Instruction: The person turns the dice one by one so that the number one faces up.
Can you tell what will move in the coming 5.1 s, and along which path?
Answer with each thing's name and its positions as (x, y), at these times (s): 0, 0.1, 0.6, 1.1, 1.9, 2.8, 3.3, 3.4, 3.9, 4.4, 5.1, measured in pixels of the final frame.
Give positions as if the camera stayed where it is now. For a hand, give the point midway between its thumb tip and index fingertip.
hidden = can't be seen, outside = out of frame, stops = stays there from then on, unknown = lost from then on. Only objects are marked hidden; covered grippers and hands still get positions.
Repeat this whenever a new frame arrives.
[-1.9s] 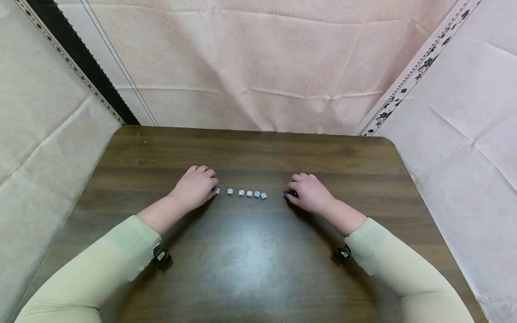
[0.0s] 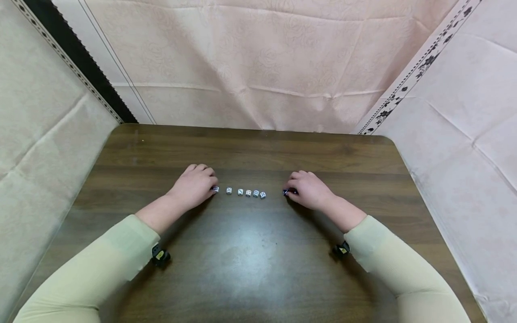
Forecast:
white die: (263, 195) (263, 195) (263, 195) (263, 195) (263, 195) (263, 195) (262, 194) (262, 194) (268, 193) (271, 192) (274, 193)
right hand: (285, 192) (285, 193) (285, 192) (284, 192) (284, 193) (265, 195) (261, 196) (261, 196) (265, 194) (267, 193) (273, 194)

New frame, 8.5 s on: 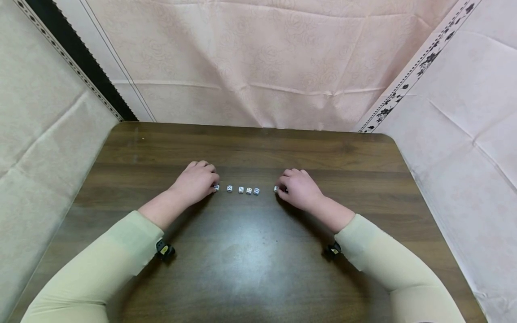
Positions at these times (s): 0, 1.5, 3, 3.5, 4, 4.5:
right hand: (277, 189) (276, 189) (276, 191) (270, 191) (258, 193) (256, 192)

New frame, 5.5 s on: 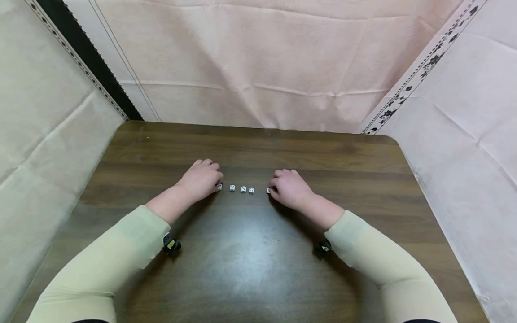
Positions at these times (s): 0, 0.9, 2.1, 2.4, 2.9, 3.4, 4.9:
right hand: (268, 190) (268, 190) (269, 189) (269, 191) (269, 190) (269, 190) (298, 191)

